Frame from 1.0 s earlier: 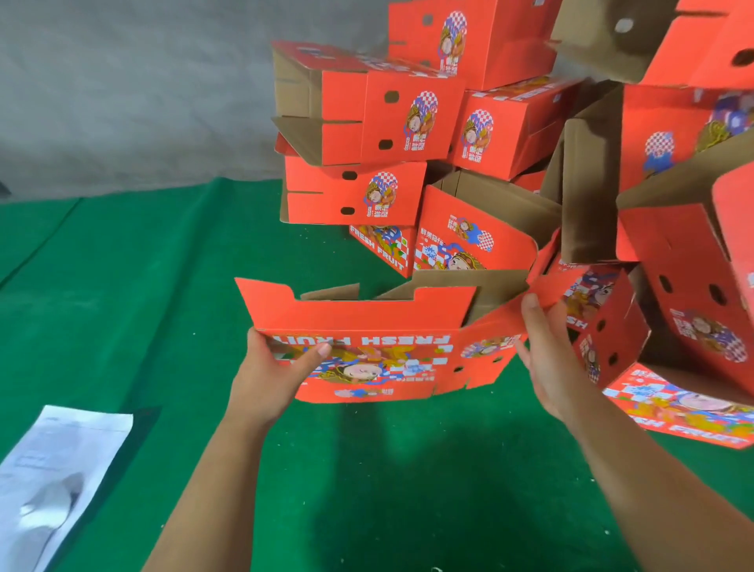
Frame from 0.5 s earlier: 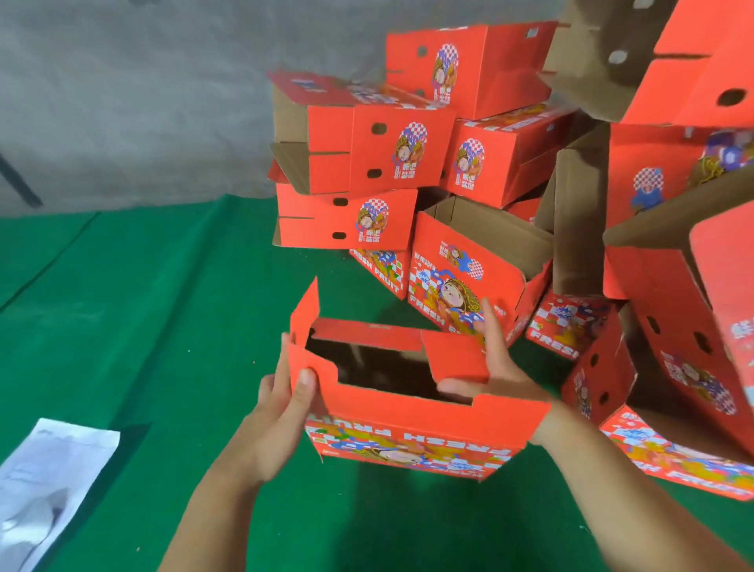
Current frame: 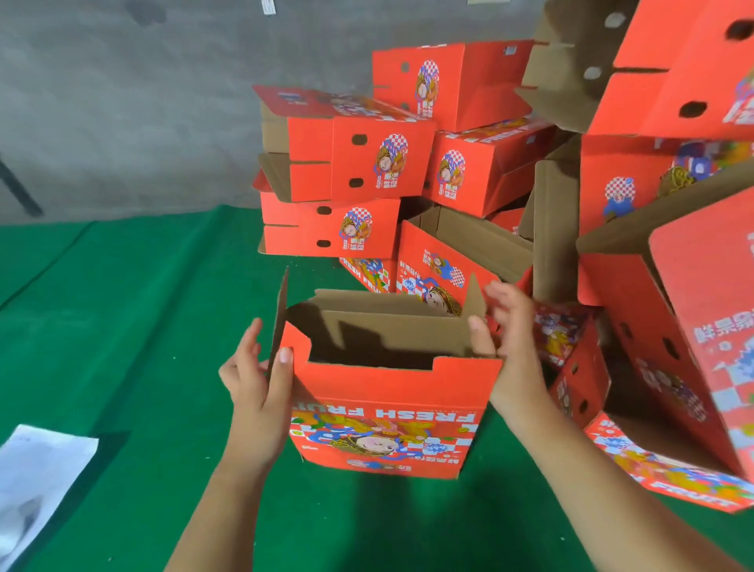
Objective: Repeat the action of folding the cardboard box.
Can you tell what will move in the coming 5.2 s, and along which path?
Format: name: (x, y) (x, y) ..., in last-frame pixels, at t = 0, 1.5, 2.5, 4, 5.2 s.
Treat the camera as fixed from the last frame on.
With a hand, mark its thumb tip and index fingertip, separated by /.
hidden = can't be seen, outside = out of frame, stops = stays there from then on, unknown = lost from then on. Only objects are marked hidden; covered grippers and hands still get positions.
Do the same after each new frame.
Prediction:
red printed cardboard fruit box: (383, 387) (378, 368) (368, 381) (343, 347) (383, 340)
left hand: (287, 354)/(269, 323) (295, 365)/(307, 340) (303, 312)/(313, 320) (265, 367)/(256, 331) (289, 336)/(308, 327)
right hand: (471, 319)/(474, 289) (414, 335)/(413, 295) (423, 311)/(424, 284) (418, 381)/(406, 364) (424, 393)/(456, 370)

